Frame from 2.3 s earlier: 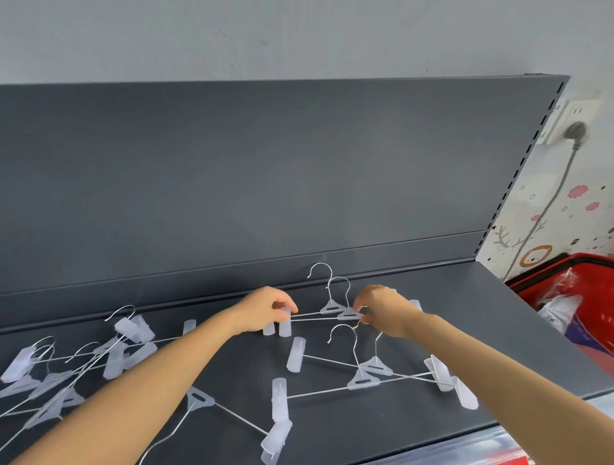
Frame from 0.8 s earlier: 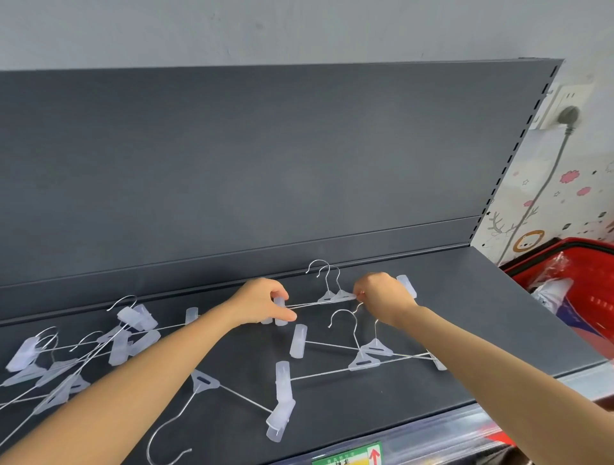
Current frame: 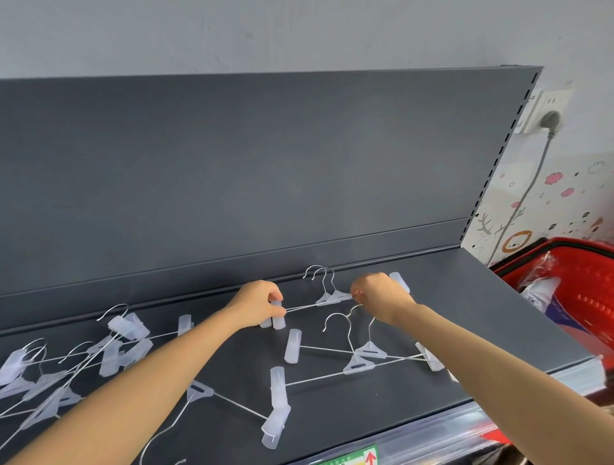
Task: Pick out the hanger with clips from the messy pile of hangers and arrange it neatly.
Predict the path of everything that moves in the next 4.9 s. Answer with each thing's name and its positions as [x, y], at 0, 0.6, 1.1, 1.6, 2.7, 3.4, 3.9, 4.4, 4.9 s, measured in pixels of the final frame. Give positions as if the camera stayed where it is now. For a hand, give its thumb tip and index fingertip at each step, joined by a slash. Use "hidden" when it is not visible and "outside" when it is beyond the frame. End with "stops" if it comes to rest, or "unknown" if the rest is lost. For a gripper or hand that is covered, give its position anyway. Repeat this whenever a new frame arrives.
white clip hanger: [370, 351] [370, 351] [367, 356] [373, 335] [355, 295] [320, 260] [314, 265] [317, 271] [354, 306]
white clip hanger: [358, 365] [358, 365] [358, 369] [359, 358] [366, 339] [358, 310] [353, 304] [354, 306] [369, 315]
left hand: [282, 309]/[281, 300] [317, 337]/[322, 331] [312, 352]/[314, 357] [314, 329]/[314, 337] [299, 311]/[304, 320] [262, 282]/[268, 290] [257, 286]/[264, 293] [262, 289]/[268, 297] [306, 312]/[314, 323]
right hand: [376, 295]/[367, 302] [380, 364]/[377, 347] [370, 364]/[371, 360] [387, 358]/[384, 366] [407, 356]/[385, 346] [399, 319]/[389, 318] [404, 314]/[388, 310] [395, 302]/[381, 308] [389, 321]/[385, 314]

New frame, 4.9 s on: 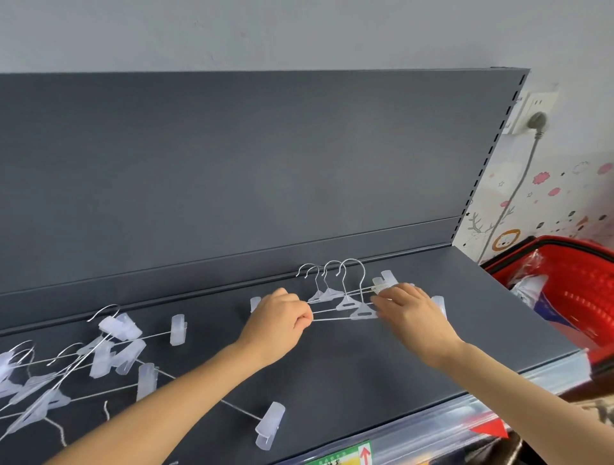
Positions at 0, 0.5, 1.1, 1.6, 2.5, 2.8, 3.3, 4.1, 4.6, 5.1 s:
white clip hanger: [206, 393] [206, 393] [206, 393] [206, 393] [188, 391] [200, 382] [213, 384] [352, 329] [377, 327] [379, 323]
left hand: [301, 309]/[308, 321] [319, 311]/[323, 306] [292, 307]/[288, 286] [294, 316]/[284, 287] [138, 392]/[137, 352] [127, 402]/[134, 357] [132, 386]/[142, 349] [265, 338]/[269, 302] [307, 343]/[308, 302] [315, 346]/[312, 306]
right hand: [383, 318]/[379, 311] [384, 308]/[388, 316] [373, 310]/[376, 318] [367, 316]/[367, 306] [186, 402]/[179, 393] [202, 397]/[199, 402] [212, 404]/[205, 411] [348, 308]/[356, 322] [370, 308]/[373, 305] [387, 326]/[391, 322]

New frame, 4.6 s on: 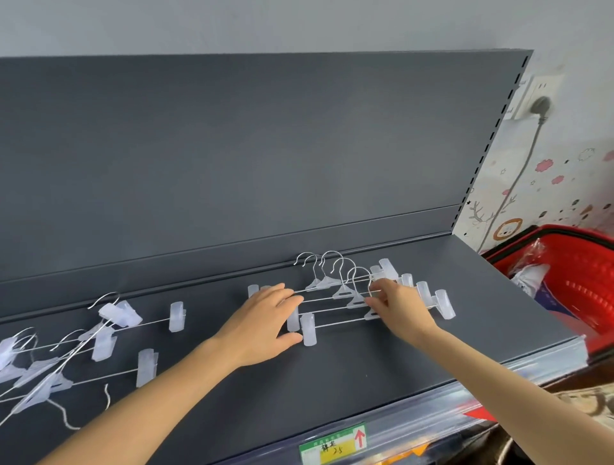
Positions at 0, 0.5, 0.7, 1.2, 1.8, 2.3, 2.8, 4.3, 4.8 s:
white clip hanger: [36, 394] [36, 394] [36, 394] [36, 394] [36, 394] [36, 394] [36, 394] [64, 442] [59, 456]
left hand: [304, 329]/[305, 289] [312, 333]/[309, 293] [313, 333]/[310, 292] [315, 335]/[311, 289] [201, 357]/[191, 303] outside/[10, 354] outside/[24, 383] [21, 450]/[19, 451] [7, 387]/[25, 350]
right hand: [367, 295]/[370, 293] [384, 313]/[388, 308] [384, 312]/[380, 302] [366, 321]/[361, 288] [243, 340]/[240, 311] [84, 389]/[100, 362] [39, 437]/[68, 418] [81, 379]/[72, 377] [107, 334]/[113, 325]

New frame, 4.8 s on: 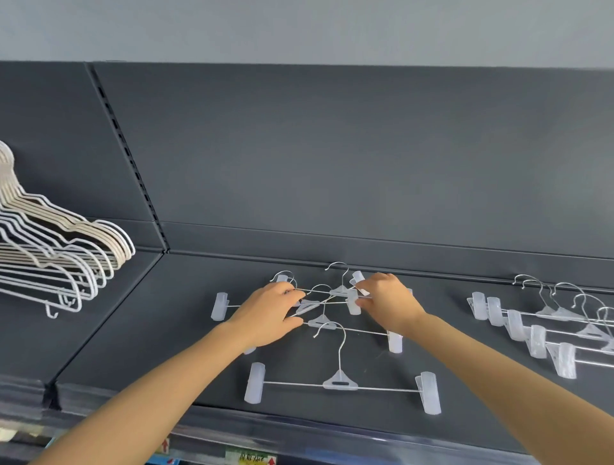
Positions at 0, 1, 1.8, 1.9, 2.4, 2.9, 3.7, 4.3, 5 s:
white clip hanger: [342, 291] [353, 272] [390, 269] [389, 273] [348, 283] [300, 281] [226, 293] [219, 302] [216, 304]
white clip hanger: [288, 301] [291, 298] [282, 293] [274, 287] [226, 284] [208, 297] [205, 297] [199, 303] [199, 303]
left hand: [301, 312]/[304, 288] [276, 298]/[273, 294] [270, 296]/[272, 300] [262, 289]/[265, 294] [216, 285]/[219, 291] [187, 295]/[191, 303] [182, 298]/[188, 300] [190, 315]/[192, 305] [262, 308]/[266, 300]
right hand: [361, 296]/[358, 290] [404, 303]/[381, 291] [422, 286]/[410, 286] [420, 289]/[407, 287] [376, 293]/[366, 297] [332, 285]/[324, 293] [261, 275]/[253, 286] [272, 282]/[256, 292] [328, 300]/[323, 296]

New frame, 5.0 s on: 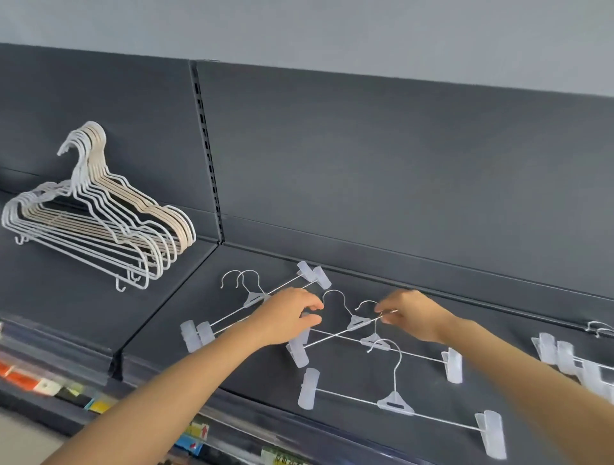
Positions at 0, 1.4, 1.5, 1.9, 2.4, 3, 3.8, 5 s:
white clip hanger: [395, 404] [395, 404] [395, 404] [395, 404] [394, 391] [392, 392] [404, 365] [363, 339]
white clip hanger: [358, 322] [371, 304] [369, 292] [331, 285] [281, 300] [283, 305] stops
white clip hanger: [375, 341] [382, 352] [382, 353] [373, 344] [374, 353] [373, 353] [382, 354] [344, 335]
left hand: [318, 314]/[322, 306] [360, 308]/[356, 313] [359, 294]/[355, 299] [321, 290]/[322, 291] [270, 304]/[269, 308] [281, 305]/[274, 302] [333, 349]/[328, 362] [322, 344]/[322, 337]
right hand: [383, 316]/[376, 311] [427, 360]/[415, 365] [428, 359]/[415, 365] [415, 343]/[404, 352] [381, 328]/[385, 339] [374, 334]/[381, 340] [397, 320]/[395, 330] [355, 342]/[358, 339]

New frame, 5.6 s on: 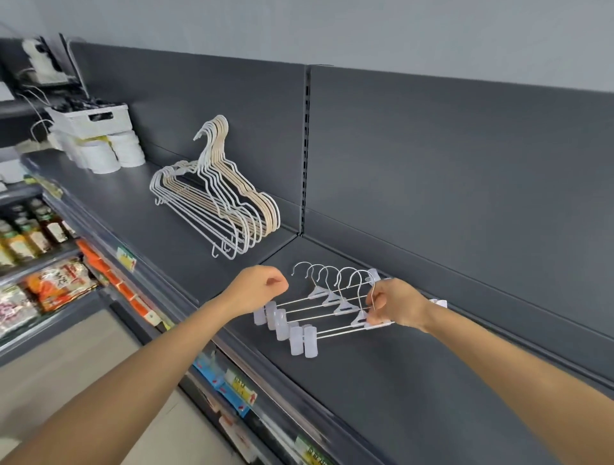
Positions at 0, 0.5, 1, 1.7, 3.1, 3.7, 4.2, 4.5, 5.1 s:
white clip hanger: [363, 320] [358, 315] [373, 322] [433, 378] outside outside outside outside outside
white clip hanger: [333, 299] [333, 299] [335, 300] [396, 337] [579, 446] [577, 436] [576, 429] stops
white clip hanger: [319, 292] [318, 291] [321, 293] [383, 323] [537, 407] [530, 397] [530, 397] [530, 397] [535, 389]
white clip hanger: [345, 307] [345, 307] [346, 310] [405, 354] outside [579, 458] [579, 458] [591, 459] [582, 452]
white clip hanger: [359, 317] [352, 313] [359, 318] [418, 365] outside outside outside outside outside
left hand: [284, 284]/[286, 287] [329, 312]/[318, 294] [324, 311]/[307, 291] [380, 341]/[379, 321] outside/[550, 414] outside outside/[607, 402] [474, 341]/[462, 335] [466, 358]/[461, 334]
right hand: [371, 323]/[370, 309] [366, 313]/[371, 305] [370, 314]/[379, 315] [433, 365]/[445, 370] outside outside outside outside outside/[564, 442]

